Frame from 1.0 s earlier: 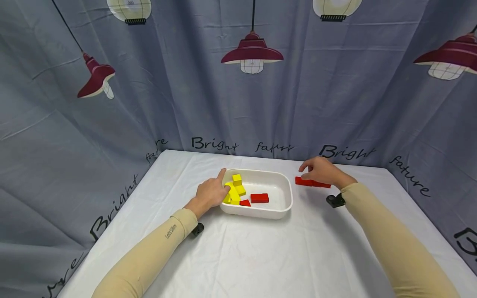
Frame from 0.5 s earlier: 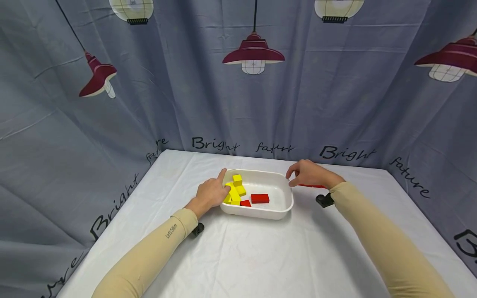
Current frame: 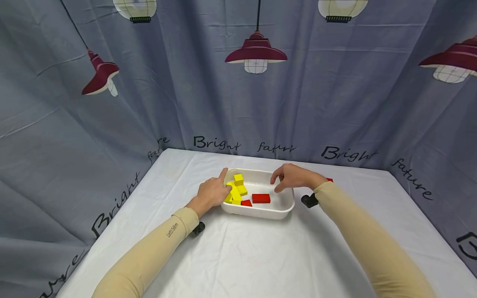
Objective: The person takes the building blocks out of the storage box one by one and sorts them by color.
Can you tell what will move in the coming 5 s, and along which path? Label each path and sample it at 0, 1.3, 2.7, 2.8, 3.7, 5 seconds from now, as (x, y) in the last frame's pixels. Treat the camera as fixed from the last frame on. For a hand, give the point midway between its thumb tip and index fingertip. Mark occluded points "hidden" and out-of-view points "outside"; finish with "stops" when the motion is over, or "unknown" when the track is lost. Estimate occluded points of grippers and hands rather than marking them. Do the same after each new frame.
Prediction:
red rectangular block: (261, 198) (259, 199) (274, 182) (278, 180) (301, 179) (305, 189)
right hand: (279, 189) (269, 199) (286, 184) (289, 183) (312, 182) (314, 191)

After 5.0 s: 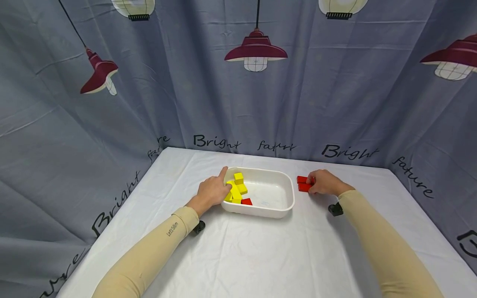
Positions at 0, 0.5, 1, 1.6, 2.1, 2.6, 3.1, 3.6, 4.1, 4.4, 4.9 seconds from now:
right hand: (315, 189) (315, 188) (308, 184) (296, 179) (284, 182) (271, 187) (262, 194) (257, 199) stops

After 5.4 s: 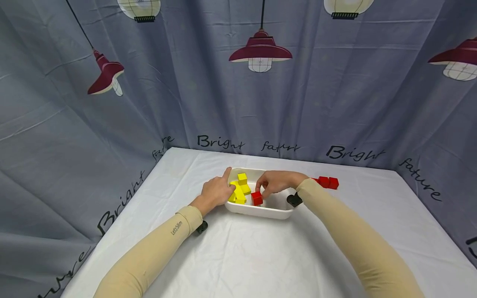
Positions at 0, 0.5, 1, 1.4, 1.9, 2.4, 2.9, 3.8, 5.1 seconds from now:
red cube block: (257, 199) (266, 188) (287, 179) (304, 176) (319, 179) (326, 184) (328, 188) (325, 188) hidden
right hand: (266, 197) (276, 187) (298, 179) (314, 177) (327, 181) (337, 187) (339, 194) (337, 194) (298, 182)

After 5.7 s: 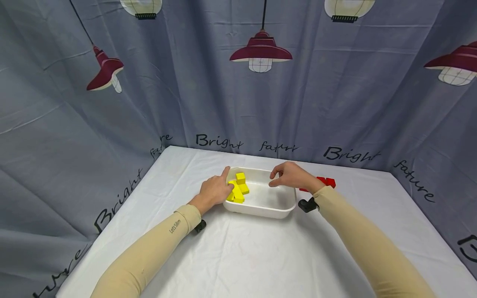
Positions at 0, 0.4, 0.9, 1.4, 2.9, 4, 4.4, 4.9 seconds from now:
yellow cube block: (241, 178) (241, 178) (241, 178) (241, 178) (242, 182) (259, 180) (270, 180) (281, 181)
right hand: (276, 183) (264, 183) (254, 180) (250, 179) (249, 182) (266, 181) (277, 182) (289, 183)

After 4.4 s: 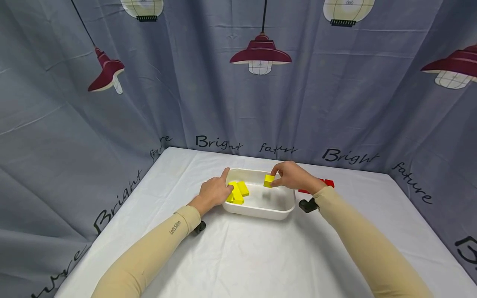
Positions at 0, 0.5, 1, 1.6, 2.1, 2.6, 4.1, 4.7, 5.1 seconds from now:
yellow cube block: (269, 181) (281, 183) (295, 186) (307, 193) (307, 201) stops
right hand: (277, 183) (289, 184) (303, 188) (316, 195) (314, 202) (312, 202) (285, 186) (268, 186) (260, 189)

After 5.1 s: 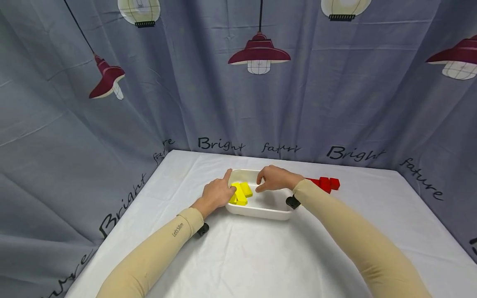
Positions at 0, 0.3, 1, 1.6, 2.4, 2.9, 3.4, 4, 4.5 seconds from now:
yellow rectangular block: (247, 190) (247, 190) (245, 189) (247, 188) (248, 189) (253, 188) (264, 187) (281, 187) (295, 187)
right hand: (263, 189) (259, 189) (253, 193) (256, 192) (259, 192) (266, 190) (276, 188) (292, 189) (308, 190)

